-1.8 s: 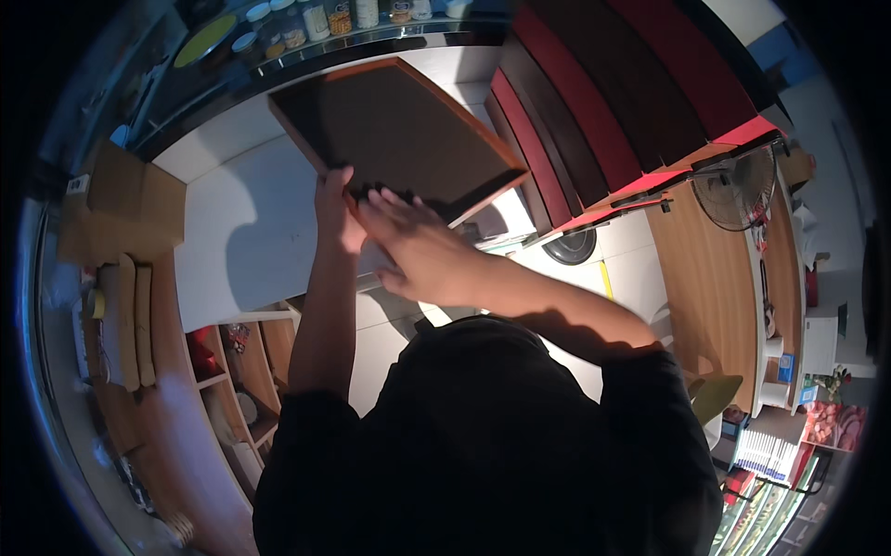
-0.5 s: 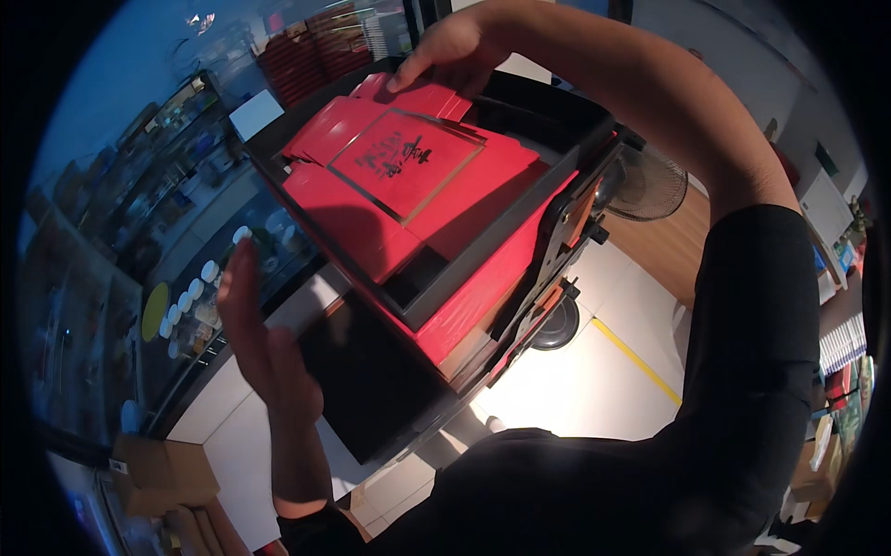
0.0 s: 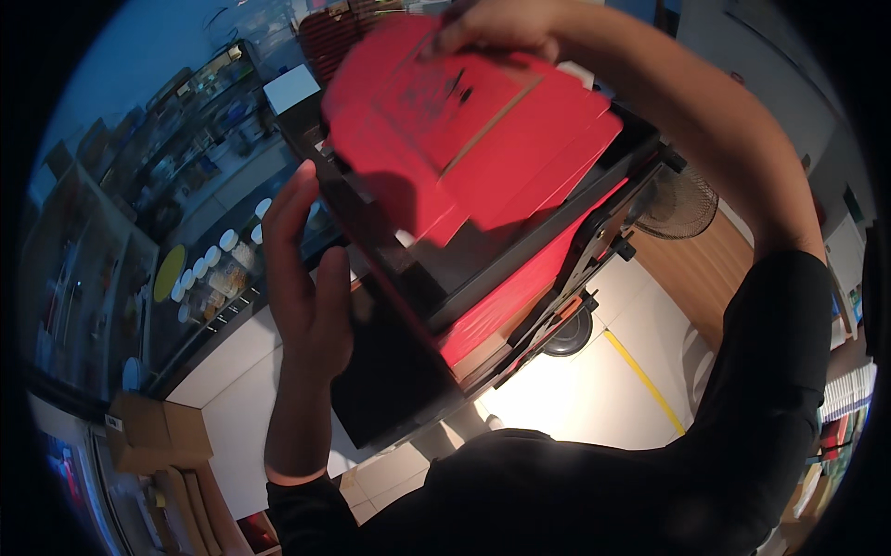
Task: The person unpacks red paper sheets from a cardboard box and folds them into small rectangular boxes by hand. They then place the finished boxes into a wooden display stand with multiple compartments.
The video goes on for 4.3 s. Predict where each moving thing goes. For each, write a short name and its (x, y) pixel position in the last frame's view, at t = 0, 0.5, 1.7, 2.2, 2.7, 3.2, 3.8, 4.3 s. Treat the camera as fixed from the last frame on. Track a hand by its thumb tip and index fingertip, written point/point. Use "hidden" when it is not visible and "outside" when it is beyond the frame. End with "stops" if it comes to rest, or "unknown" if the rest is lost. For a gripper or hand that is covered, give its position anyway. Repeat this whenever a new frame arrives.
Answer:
stack of flat red box blanks: (457, 118) (282, 124) (225, 391) (227, 420) (238, 433) (270, 435) (263, 443) (230, 446)
flat red and white box blank: hidden hidden (193, 303) (213, 361) hidden hidden hidden hidden
left hand: (330, 251)/(309, 178) (173, 124)/(202, 92) (224, 402)/(225, 377) (228, 435)/(229, 421) (247, 432)/(246, 421) (263, 438)/(260, 434) (244, 440)/(247, 436) (228, 389)/(221, 379)
right hand: (421, 45)/(435, 48) (230, 11)/(254, 24) (195, 301)/(189, 284) (223, 367)/(215, 350) (266, 408)/(241, 382) (288, 422)/(299, 410) (384, 408)/(386, 396) unknown

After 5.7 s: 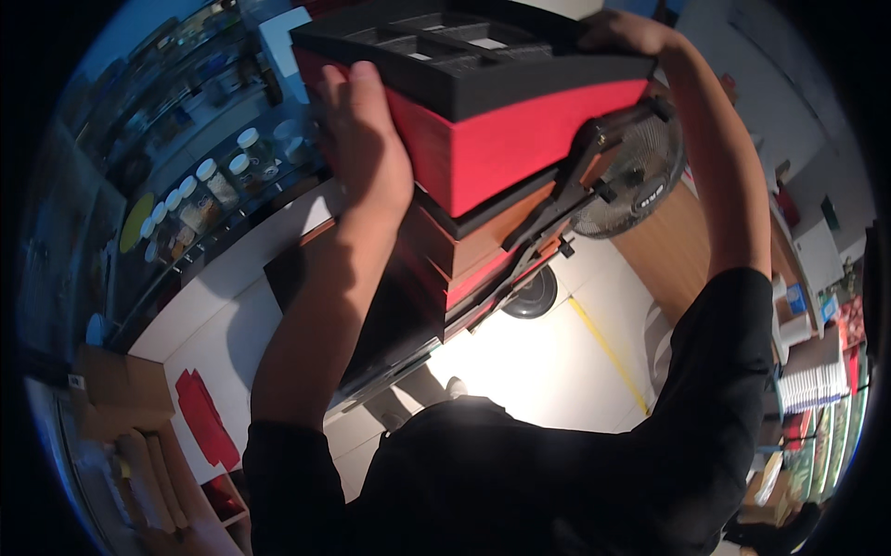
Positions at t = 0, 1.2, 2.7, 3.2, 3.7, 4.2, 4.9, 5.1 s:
red tray with black compartments: (466, 83) (280, 235) (333, 284) stops
left hand: (360, 68)/(339, 62) (97, 283)/(115, 234) (311, 318)/(275, 287) (466, 291)/(413, 198) (471, 293)/(420, 205) (475, 279)/(400, 201) (485, 277)/(404, 207) (488, 276)/(405, 208)

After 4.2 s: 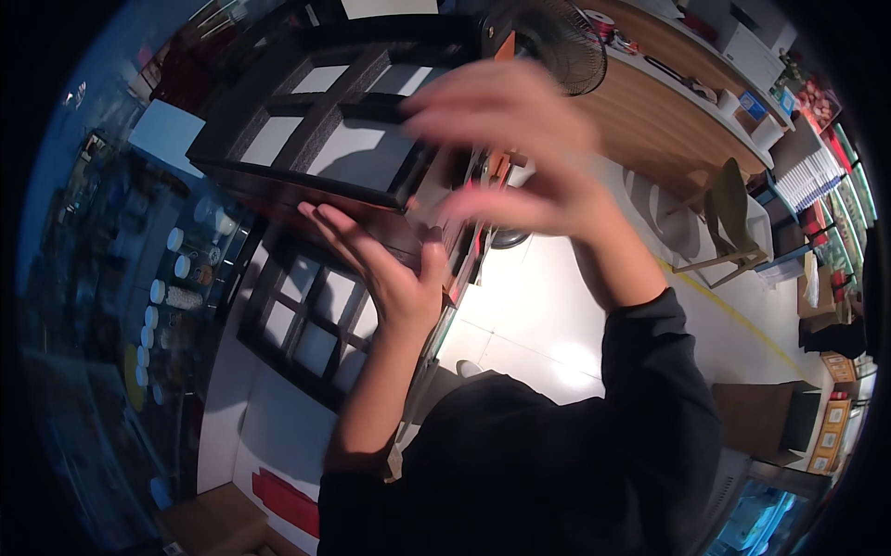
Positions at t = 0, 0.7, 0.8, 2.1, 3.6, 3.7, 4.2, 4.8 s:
stack of flat red box blanks: (287, 503) (287, 503) (287, 503) (287, 514) (251, 535) stops
red paper box with gold print: hidden hidden hidden (301, 491) (284, 495) (287, 495) (266, 507) (248, 508)
left hand: (442, 233)/(324, 203) (450, 226)/(332, 207) (453, 223)/(334, 207) (307, 508)/(299, 509) (274, 492)/(256, 490) (276, 490)/(261, 487) (246, 506)/(217, 486) (246, 512)/(220, 503)
right hand: (481, 162)/(464, 107) (519, 72)/(512, 57) (519, 72)/(514, 59) (306, 481)/(306, 468) (284, 488)/(268, 475) (284, 489)/(268, 473) (266, 491)/(263, 487) (261, 510)/(220, 458)

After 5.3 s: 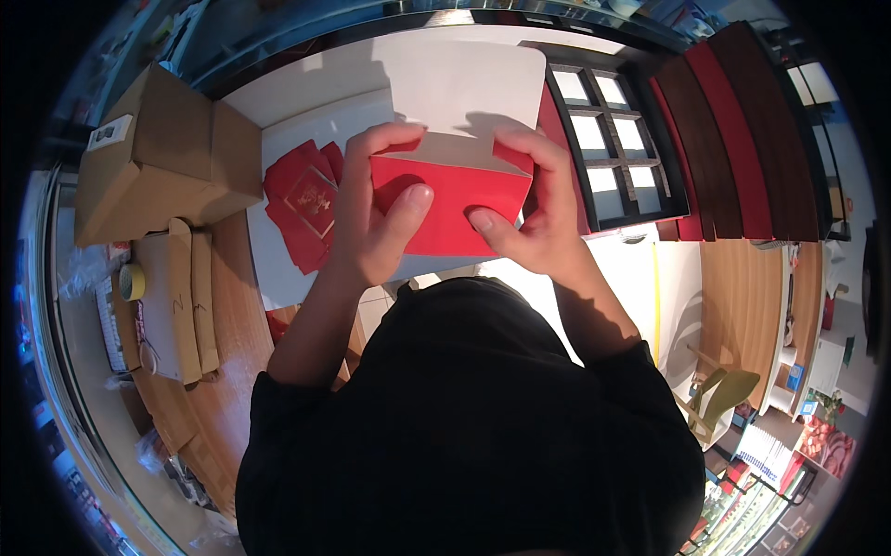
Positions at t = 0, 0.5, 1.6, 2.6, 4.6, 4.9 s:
red paper box with gold print: (448, 197) (442, 212) (442, 172) (452, 168) (466, 206) (465, 204)
left hand: (425, 193)/(410, 130) (418, 188)/(403, 160) (444, 182)/(403, 117) (468, 220)/(425, 110) (425, 192)/(396, 116) (437, 199)/(411, 134)
right hand: (468, 215)/(505, 127) (476, 197)/(499, 102) (456, 192)/(463, 138) (489, 153)/(480, 99) (513, 177)/(511, 126) (511, 175)/(503, 156)

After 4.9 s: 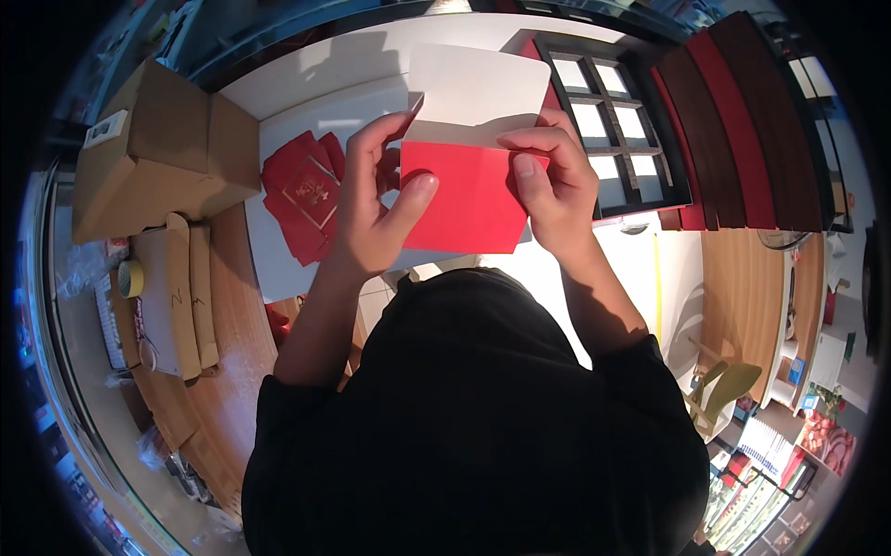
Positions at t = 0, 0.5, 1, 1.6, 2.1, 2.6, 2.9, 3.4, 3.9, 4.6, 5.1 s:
red paper box with gold print: (465, 188) (454, 200) (439, 196) (454, 191) (470, 144) (464, 141) (458, 145) (455, 153) (431, 154) (511, 128) (648, 105)
left hand: (436, 183)/(409, 118) (426, 191)/(419, 161) (422, 186)/(408, 127) (446, 201)/(430, 118) (473, 196)/(437, 89) (471, 206)/(432, 91) (468, 207)/(428, 97) (468, 210)/(434, 103) (454, 200)/(418, 107) (445, 110)/(447, 81) (570, 169)/(575, 115)
right hand: (511, 158)/(503, 139) (500, 189)/(507, 127) (481, 206)/(465, 148) (473, 213)/(457, 158) (490, 131)/(490, 80) (493, 120)/(484, 76) (485, 131)/(480, 78) (464, 160)/(473, 85) (427, 198)/(451, 119) (502, 200)/(511, 114) (633, 118)/(609, 98)

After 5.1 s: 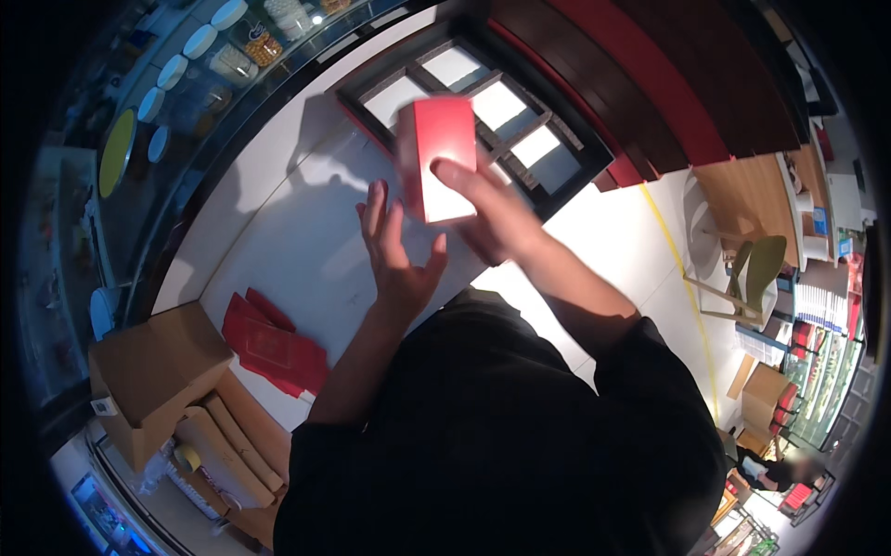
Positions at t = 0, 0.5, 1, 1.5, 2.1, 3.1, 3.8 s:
red paper box with gold print: (439, 156) (445, 49) (440, 56) (443, 66) stops
red paper box with gold print: hidden hidden hidden (264, 346) (272, 341) (251, 348) (268, 405)
left hand: (436, 233)/(392, 196) (470, 207)/(423, 184) (467, 217)/(422, 182) (471, 215)/(422, 187) (284, 371)/(274, 367) (320, 381)/(271, 316) (304, 342)/(248, 296)
right hand: (445, 167)/(431, 128) (430, 72)/(457, 30) (422, 77)/(451, 29) (440, 59)/(448, 25) (297, 328)/(297, 307) (302, 359)/(265, 277) (327, 355)/(265, 298)

